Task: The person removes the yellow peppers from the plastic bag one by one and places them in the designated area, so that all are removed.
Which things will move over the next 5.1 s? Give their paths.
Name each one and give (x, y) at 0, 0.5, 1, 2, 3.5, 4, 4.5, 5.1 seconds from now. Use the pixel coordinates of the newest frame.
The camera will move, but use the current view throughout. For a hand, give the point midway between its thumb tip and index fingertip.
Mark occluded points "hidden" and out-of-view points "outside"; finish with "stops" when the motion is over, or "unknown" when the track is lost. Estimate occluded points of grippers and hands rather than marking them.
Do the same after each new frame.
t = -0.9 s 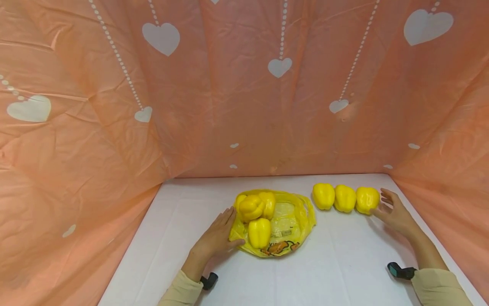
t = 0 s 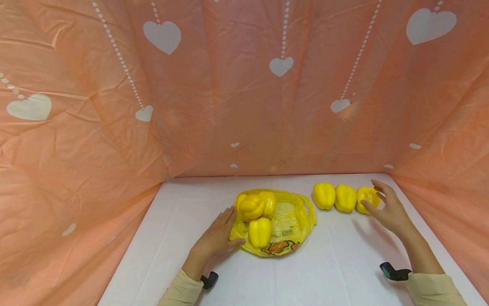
right hand: (364, 192) (347, 194) (329, 200) (293, 216) (264, 231) stops

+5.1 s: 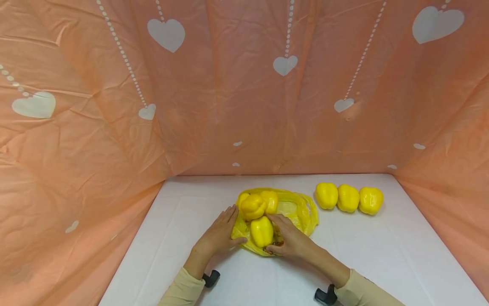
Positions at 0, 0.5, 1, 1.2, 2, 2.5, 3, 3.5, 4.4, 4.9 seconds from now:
yellow bell pepper: (262, 231) (263, 232) (269, 232) (272, 231) (286, 225) (297, 221) (305, 218) (313, 215) (331, 218) (343, 220)
right hand: (263, 232) (264, 232) (269, 232) (272, 231) (287, 225) (298, 222) (307, 219) (315, 218) (334, 219) (344, 222)

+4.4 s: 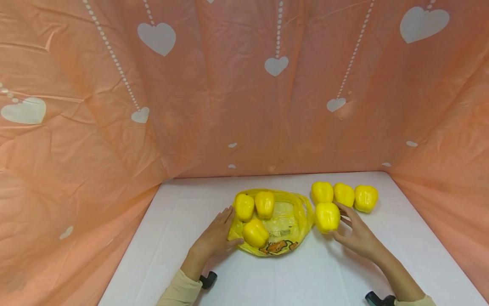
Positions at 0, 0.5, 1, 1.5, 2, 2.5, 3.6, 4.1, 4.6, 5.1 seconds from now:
yellow bell pepper: (327, 217) (338, 219) (350, 220) (358, 223) (365, 224) (368, 224) stops
right hand: (329, 219) (340, 221) (351, 221) (361, 224) (367, 226) (370, 225) (372, 224) (372, 217) (367, 212) (356, 209)

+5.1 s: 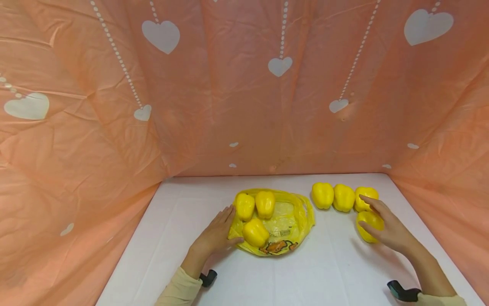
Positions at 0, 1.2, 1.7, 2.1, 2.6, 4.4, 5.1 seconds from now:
right hand: (356, 210) (321, 211) (305, 215) (294, 219) (284, 222) (256, 231) (258, 232)

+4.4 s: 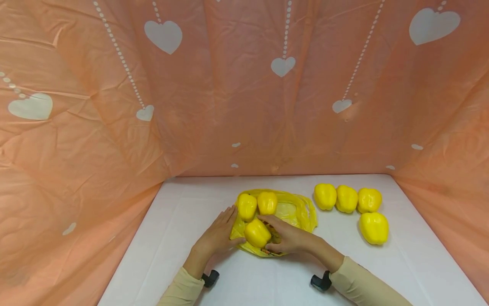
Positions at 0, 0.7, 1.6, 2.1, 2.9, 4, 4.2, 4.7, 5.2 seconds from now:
yellow bell pepper: (258, 233) (258, 234) (261, 235) (266, 235) (275, 230) (289, 224) (292, 223) (300, 221) (307, 220)
right hand: (258, 232) (260, 233) (262, 234) (265, 233) (275, 229) (290, 225) (293, 224) (301, 221) (309, 219)

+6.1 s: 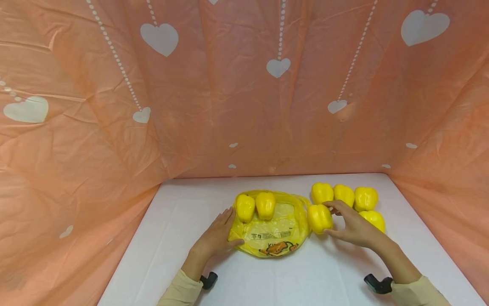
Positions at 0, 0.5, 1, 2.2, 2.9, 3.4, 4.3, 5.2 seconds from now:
yellow bell pepper: (320, 218) (326, 220) (332, 222) (342, 222) stops
right hand: (321, 219) (327, 219) (332, 222) (342, 224) (349, 224) (344, 222) (319, 208) (295, 207)

